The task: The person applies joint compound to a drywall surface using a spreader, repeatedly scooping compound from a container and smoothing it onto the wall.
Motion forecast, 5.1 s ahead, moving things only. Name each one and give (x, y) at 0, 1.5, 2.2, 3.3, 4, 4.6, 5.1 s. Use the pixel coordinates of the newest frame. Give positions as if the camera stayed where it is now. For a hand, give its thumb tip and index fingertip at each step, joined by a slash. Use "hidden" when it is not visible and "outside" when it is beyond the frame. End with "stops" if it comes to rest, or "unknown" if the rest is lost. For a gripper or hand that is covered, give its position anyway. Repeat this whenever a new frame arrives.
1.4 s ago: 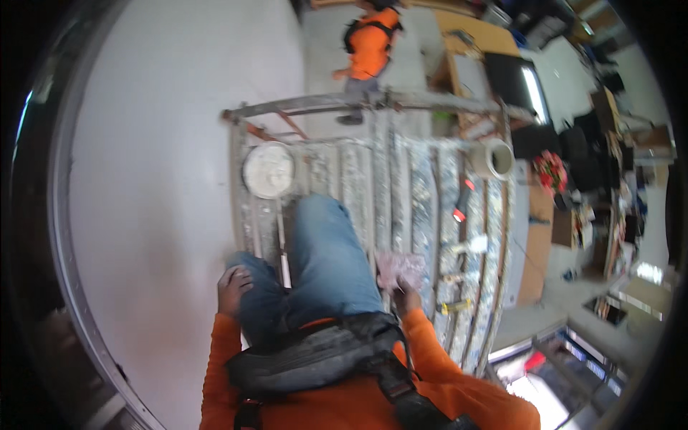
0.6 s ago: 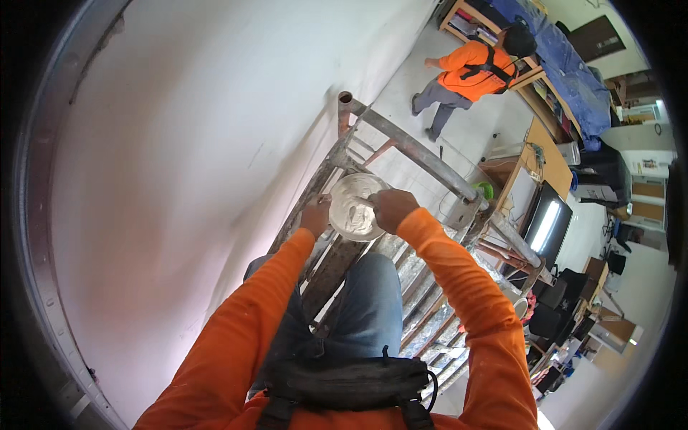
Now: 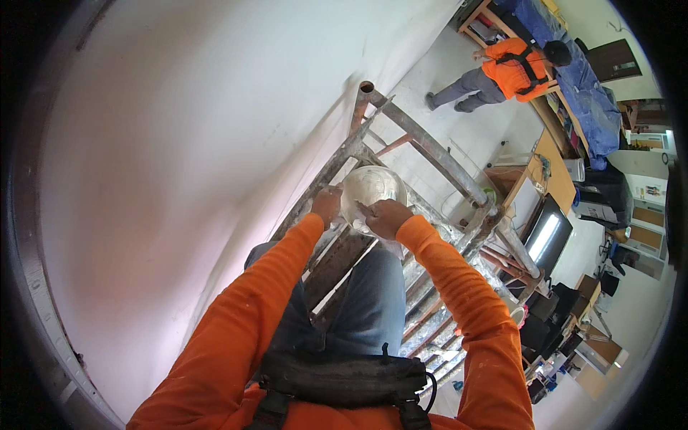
red plastic spreader: (363, 213) (408, 13) outside outside hidden outside outside
right hand: (362, 214)/(374, 218) (429, 20)/(420, 12) outside outside unknown

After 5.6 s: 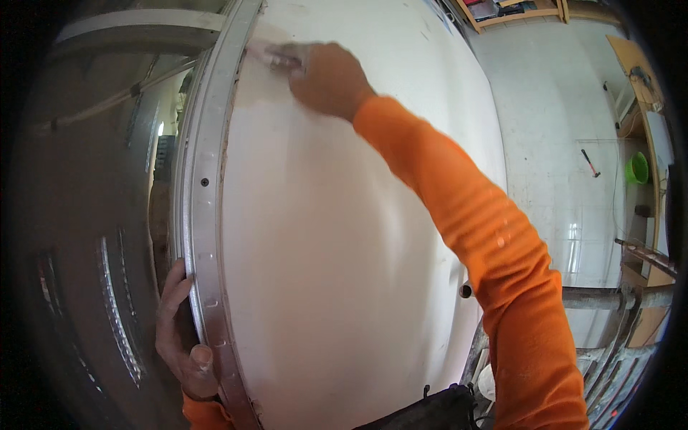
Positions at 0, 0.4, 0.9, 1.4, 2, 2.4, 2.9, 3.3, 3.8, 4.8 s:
red plastic spreader: (273, 55) (311, 62) (317, 72) (273, 153) (328, 113) (314, 31) (267, 164) (273, 181) (280, 203) (252, 164)
left hand: (207, 356)/(186, 276) (204, 352)/(181, 280) (203, 354)/(184, 281) (202, 356)/(179, 278) (207, 364)/(183, 285) (213, 368)/(181, 286) (193, 365)/(167, 282) (196, 359)/(172, 281) (194, 355)/(169, 276) (193, 360)/(175, 274)
right hand: (293, 75)/(274, 59) (335, 102)/(304, 82) (330, 96)/(305, 80) (321, 131)/(288, 121) (355, 106)/(318, 94) (328, 34)/(308, 13) (303, 145)/(264, 145) (314, 30)/(295, 21) (319, 227)/(286, 212) (286, 190)/(274, 178)

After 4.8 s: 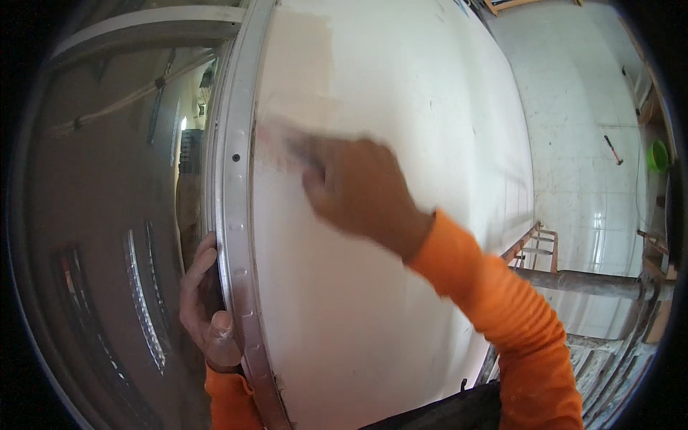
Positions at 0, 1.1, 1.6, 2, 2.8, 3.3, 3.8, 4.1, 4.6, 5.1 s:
red plastic spreader: (286, 143) (319, 251) (331, 162) (315, 145) (293, 125) (306, 136) (340, 115) (304, 170) (298, 58) (322, 41)
right hand: (319, 166)/(307, 155) (335, 243)/(310, 207) (359, 178)/(336, 158) (318, 179)/(293, 144) (320, 143)/(284, 122) (303, 163)/(286, 122) (370, 144)/(340, 112) (308, 188)/(281, 167) (324, 87)/(301, 70) (349, 60)/(324, 45)

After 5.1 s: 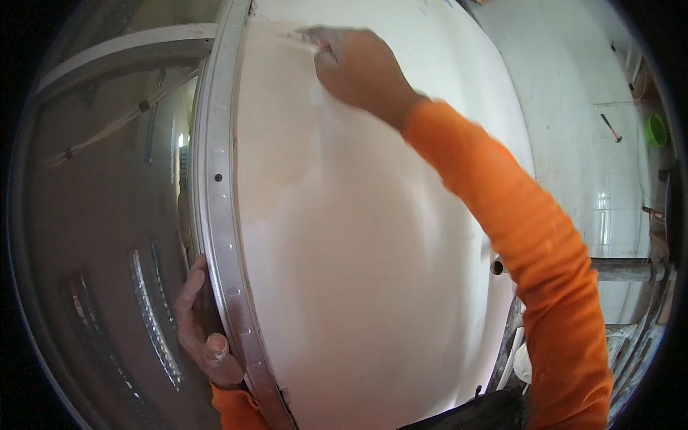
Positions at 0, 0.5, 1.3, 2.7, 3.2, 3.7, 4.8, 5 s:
red plastic spreader: (298, 39) (272, 67) (477, 365) (548, 357) (559, 367) (477, 360) (296, 211) (314, 261)
left hand: (216, 346)/(199, 264) (219, 344)/(199, 261) (216, 275)/(205, 244) (521, 355)/(545, 345) (500, 363)/(524, 357) outside outside/(258, 410) outside/(258, 409)
right hand: (329, 55)/(301, 43) (301, 78)/(274, 65) (503, 357)/(495, 354) (548, 364)/(556, 357) (553, 353)/(556, 352) (501, 354)/(491, 348) (299, 248)/(280, 214) (323, 288)/(300, 256)

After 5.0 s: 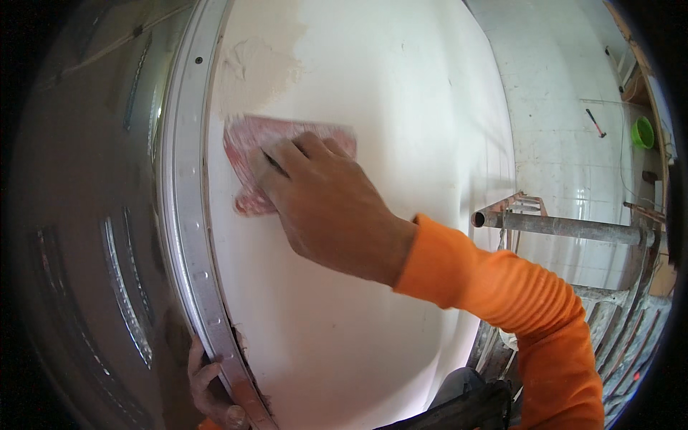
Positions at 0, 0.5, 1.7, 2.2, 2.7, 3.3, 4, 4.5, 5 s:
red plastic spreader: (282, 157) (294, 61) (303, 39) (236, 100) (261, 46) (278, 39) (355, 42) (194, 79) (225, 34)
left hand: (234, 416)/(211, 362) (235, 399)/(206, 360) (237, 412)/(212, 369) (236, 407)/(218, 360) (229, 407)/(211, 360) (228, 410)/(211, 363) (235, 406)/(213, 362) (239, 412)/(211, 367) (233, 408)/(209, 363)
right hand: (289, 191)/(267, 150) (270, 57)/(278, 59) (304, 25)/(290, 48) (259, 135)/(245, 122) (286, 59)/(261, 43) (314, 67)/(285, 49) (345, 23)/(333, 19) (136, 54)/(141, 45) outside

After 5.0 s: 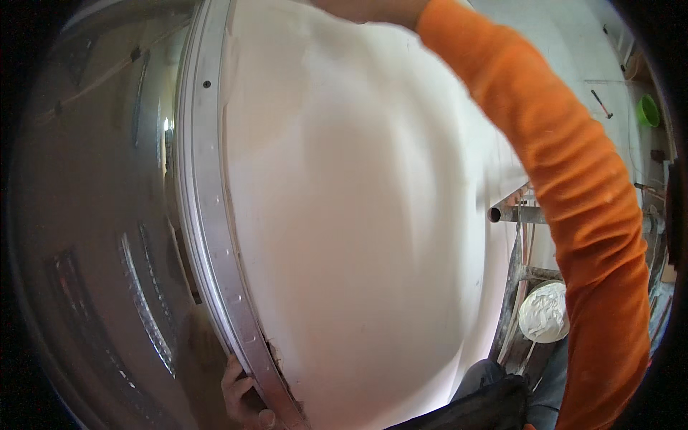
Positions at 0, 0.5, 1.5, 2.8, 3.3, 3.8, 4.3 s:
red plastic spreader: (226, 53) (257, 10) hidden (276, 5) (263, 62) (340, 286) (265, 16)
right hand: outside (276, 12)/(257, 2) (310, 294)/(294, 280) outside (293, 70)/(266, 63) (320, 336)/(282, 300) (293, 13)/(284, 15)

